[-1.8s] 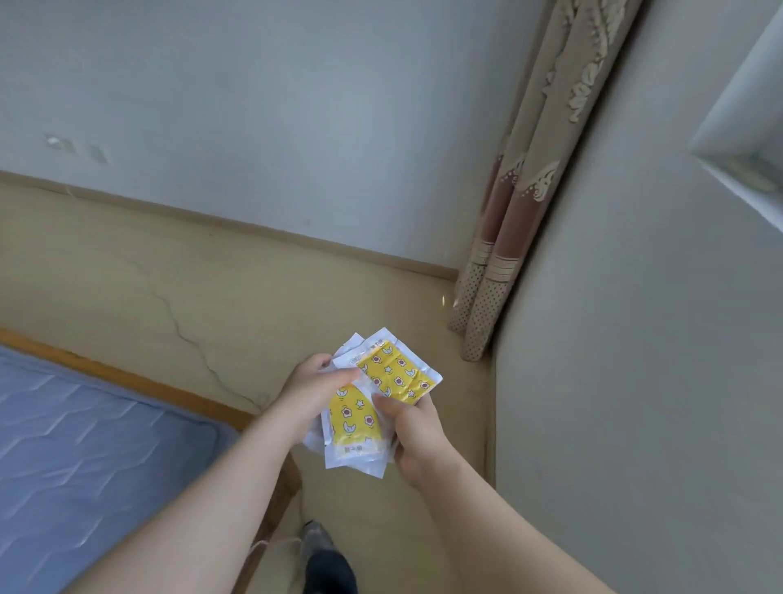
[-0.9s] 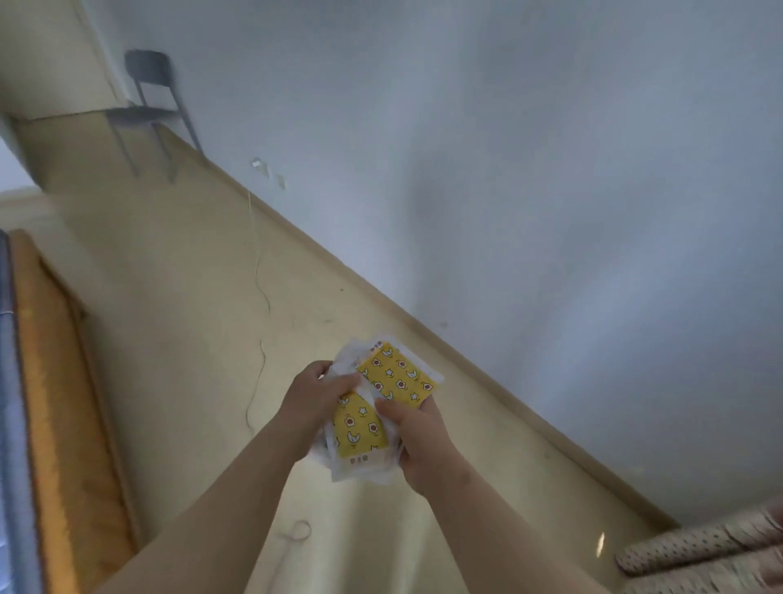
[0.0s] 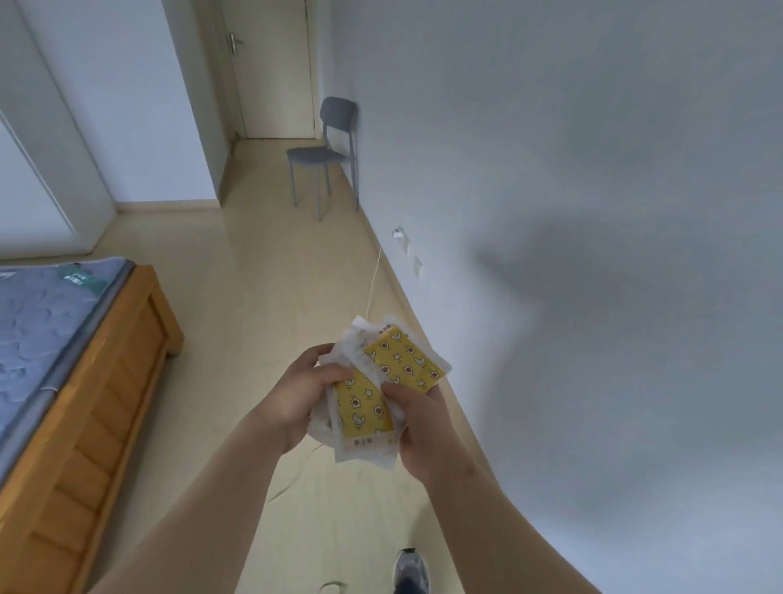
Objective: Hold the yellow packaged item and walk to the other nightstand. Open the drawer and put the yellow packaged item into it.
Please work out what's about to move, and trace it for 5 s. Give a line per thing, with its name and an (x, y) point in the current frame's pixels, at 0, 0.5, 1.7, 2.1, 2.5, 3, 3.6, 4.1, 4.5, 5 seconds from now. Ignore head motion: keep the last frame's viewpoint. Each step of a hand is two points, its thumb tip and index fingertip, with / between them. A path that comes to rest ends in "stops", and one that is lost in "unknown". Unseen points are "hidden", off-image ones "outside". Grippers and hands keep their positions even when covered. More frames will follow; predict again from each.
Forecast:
bunch of yellow and white packets: (376, 391) (348, 243) (202, 100) (157, 90) (98, 83) (9, 80) outside outside outside outside
left hand: (359, 368)/(355, 350) (334, 240)/(329, 220) (185, 92)/(180, 91) (139, 81)/(135, 82) (79, 77)/(79, 77) outside outside outside outside outside
right hand: (383, 386)/(380, 354) (351, 243)/(342, 229) (206, 89)/(204, 88) (159, 84)/(161, 82) (103, 78)/(102, 76) (11, 75)/(9, 77) outside outside outside outside

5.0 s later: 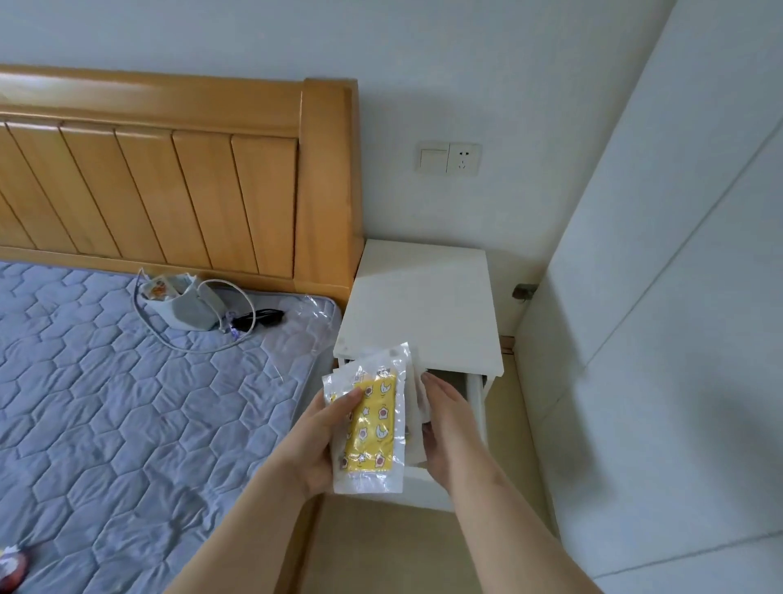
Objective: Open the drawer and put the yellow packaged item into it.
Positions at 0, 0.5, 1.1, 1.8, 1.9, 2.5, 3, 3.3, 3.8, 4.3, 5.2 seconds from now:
bunch of yellow and white packets: (373, 420) (411, 342) (391, 313) (401, 314) (401, 315) (407, 339) (404, 393) (395, 410) (384, 403) (394, 412) (397, 412)
left hand: (368, 395)/(374, 383) (408, 326)/(406, 322) (378, 301)/(376, 298) (388, 300)/(387, 293) (386, 302)/(384, 296) (393, 319)/(386, 316) (400, 373)/(387, 374) (393, 392)/(377, 393) (380, 391)/(373, 379) (399, 407)/(386, 381) (402, 402)/(391, 390)
right hand: (412, 376)/(403, 375) (425, 302)/(426, 314) (470, 289)/(466, 293) (436, 297)/(427, 306) (446, 293)/(435, 299) (439, 319)/(432, 324) (420, 372)/(411, 383) (394, 397)/(398, 399) (386, 399)/(390, 396) (396, 407)/(409, 398) (398, 416)/(409, 392)

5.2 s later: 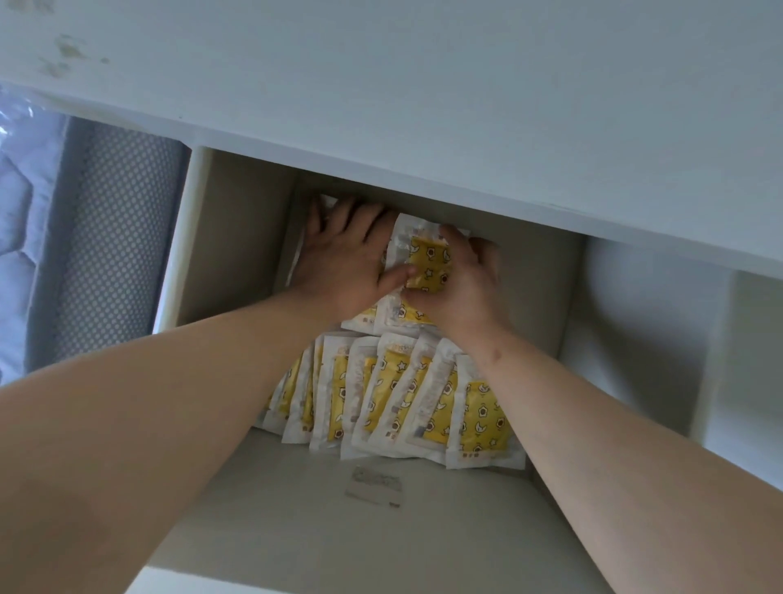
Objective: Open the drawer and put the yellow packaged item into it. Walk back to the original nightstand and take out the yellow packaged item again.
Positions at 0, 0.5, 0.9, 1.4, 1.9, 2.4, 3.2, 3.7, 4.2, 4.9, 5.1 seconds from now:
left hand: (415, 261)/(392, 204) (382, 252)/(366, 222) (399, 250)/(386, 200) (379, 282)/(357, 202) unknown
right hand: (402, 286)/(438, 217) (384, 300)/(423, 232) (387, 300)/(423, 234) (399, 305)/(454, 241) unknown

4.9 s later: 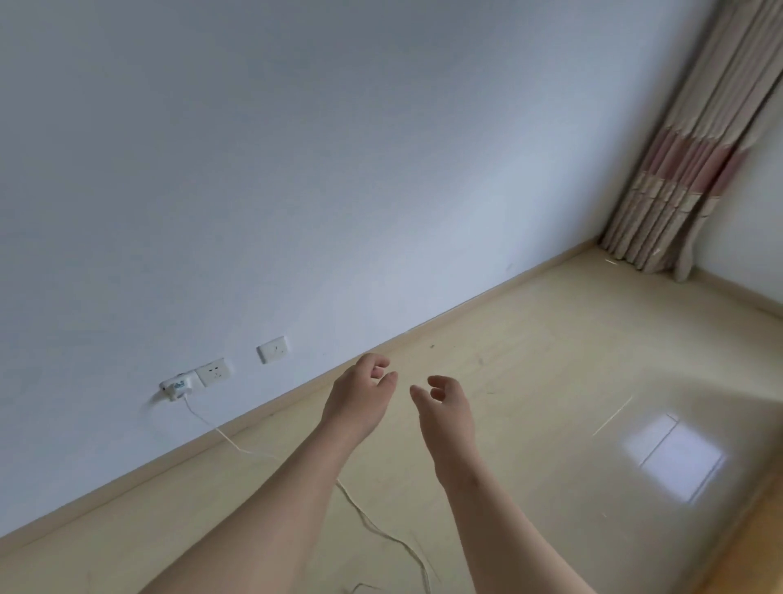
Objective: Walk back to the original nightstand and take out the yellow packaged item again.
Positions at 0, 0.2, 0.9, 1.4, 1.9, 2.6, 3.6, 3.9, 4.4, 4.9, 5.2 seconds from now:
left hand: (395, 360)/(392, 352) (451, 306)/(447, 302) (596, 200)/(596, 202) (677, 184)/(678, 185) (782, 168)/(781, 171) outside outside outside outside outside unknown
right hand: (419, 379)/(429, 369) (467, 326)/(474, 322) (605, 206)/(611, 211) (688, 192)/(691, 199) outside outside outside outside outside outside unknown

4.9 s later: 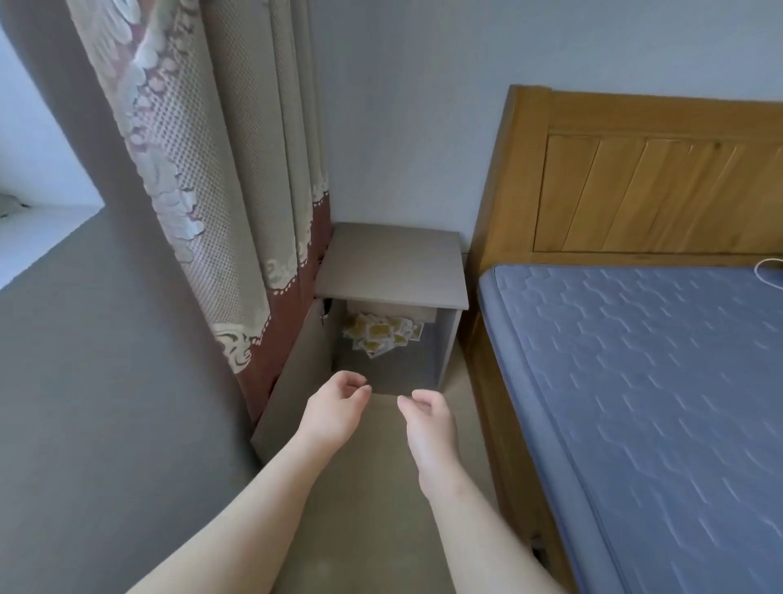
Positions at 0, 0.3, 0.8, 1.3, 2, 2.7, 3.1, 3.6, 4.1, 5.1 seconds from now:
pile of yellow and white packets: (380, 333) (380, 333) (380, 333) (380, 333) (376, 335) (383, 353) (385, 361) (389, 365) (388, 370) (384, 371)
left hand: (365, 376)/(369, 373) (385, 313)/(386, 314) (382, 325)/(380, 325) (372, 361)/(369, 357) (371, 367)/(361, 355) (369, 368)/(366, 360) (375, 371)/(370, 362) (381, 367)/(372, 354) (390, 380)/(374, 369) (379, 375)/(360, 378)
right hand: (403, 389)/(409, 380) (410, 324)/(416, 322) (396, 331)/(398, 329) (385, 362)/(387, 360) (366, 335)/(372, 324) (376, 374)/(376, 362) (385, 370)/(388, 354) (387, 371)/(392, 357) (389, 376)/(393, 364) (391, 379)/(392, 369)

